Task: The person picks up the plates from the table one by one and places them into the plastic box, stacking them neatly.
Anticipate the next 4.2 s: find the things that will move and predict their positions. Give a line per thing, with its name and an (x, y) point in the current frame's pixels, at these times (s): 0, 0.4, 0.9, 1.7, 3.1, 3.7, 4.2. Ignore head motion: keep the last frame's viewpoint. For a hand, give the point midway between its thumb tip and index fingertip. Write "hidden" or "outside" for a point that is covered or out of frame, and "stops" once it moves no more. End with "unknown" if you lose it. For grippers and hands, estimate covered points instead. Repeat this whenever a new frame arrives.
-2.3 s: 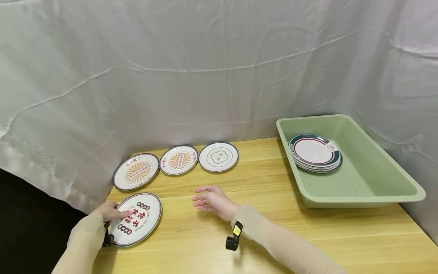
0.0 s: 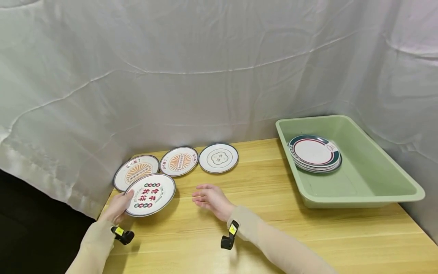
white plate with red characters and colored circles: (149, 195) (164, 187) (187, 180) (219, 176) (241, 176) (245, 170) (260, 156)
left hand: (137, 191) (151, 183) (172, 176) (206, 170) (223, 168) (221, 161) (230, 155)
right hand: (198, 190) (209, 182) (228, 173) (247, 165) (256, 171) (261, 165) (278, 152)

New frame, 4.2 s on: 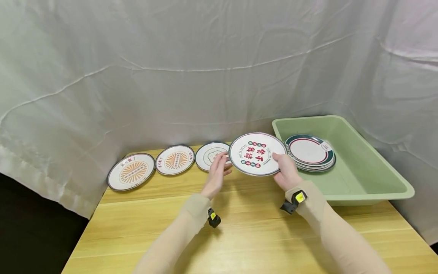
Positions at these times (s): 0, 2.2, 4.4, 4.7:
white plate with red characters and colored circles: (258, 155) (315, 144) (310, 148) (309, 148)
left hand: (229, 153) (305, 185) stops
right hand: (275, 151) (331, 147) (337, 149) (337, 148)

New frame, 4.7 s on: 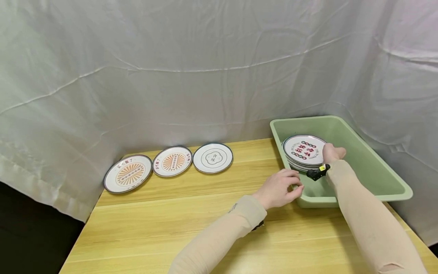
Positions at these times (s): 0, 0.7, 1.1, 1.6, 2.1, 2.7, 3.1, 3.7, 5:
white plate with brown flower outline: (213, 158) (213, 158) (213, 158) (213, 158) (213, 158) (213, 158) (213, 158) (213, 158) (217, 168)
left hand: (303, 187) (296, 177) (263, 155) (220, 148) (193, 159) (196, 164) (200, 163) (203, 166) (203, 176)
right hand: (335, 149) (318, 139) (301, 129) (268, 137) (241, 157) (239, 169) (238, 169) (237, 170) (243, 171)

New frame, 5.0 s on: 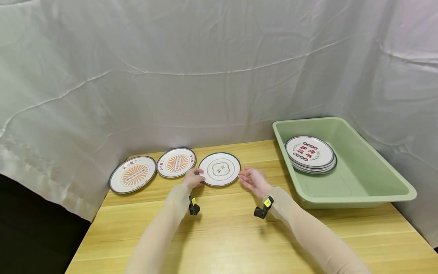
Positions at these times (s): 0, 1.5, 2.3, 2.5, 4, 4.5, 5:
white plate with brown flower outline: (220, 169) (222, 187) (216, 184) (216, 185) (227, 172) (231, 172) (235, 173)
left hand: (206, 176) (211, 182) (203, 175) (203, 174) (208, 164) (211, 165) (215, 167)
right hand: (246, 172) (249, 173) (251, 172) (251, 172) (254, 166) (253, 162) (250, 169)

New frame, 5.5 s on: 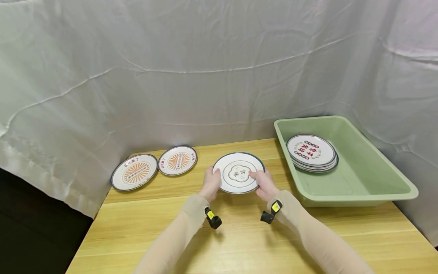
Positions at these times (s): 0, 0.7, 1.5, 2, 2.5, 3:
white plate with brown flower outline: (239, 173) (245, 169) (270, 153) (298, 147) (313, 145) (318, 143)
left hand: (218, 167) (223, 161) (240, 154) (266, 155) (290, 166) (302, 176)
right hand: (253, 170) (258, 167) (285, 151) (312, 146) (327, 145) (332, 146)

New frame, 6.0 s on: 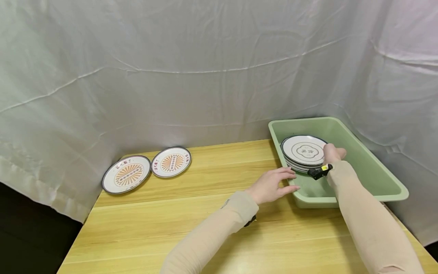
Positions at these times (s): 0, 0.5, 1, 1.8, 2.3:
left hand: (299, 183) (298, 183) (298, 182) (290, 174) (242, 156)

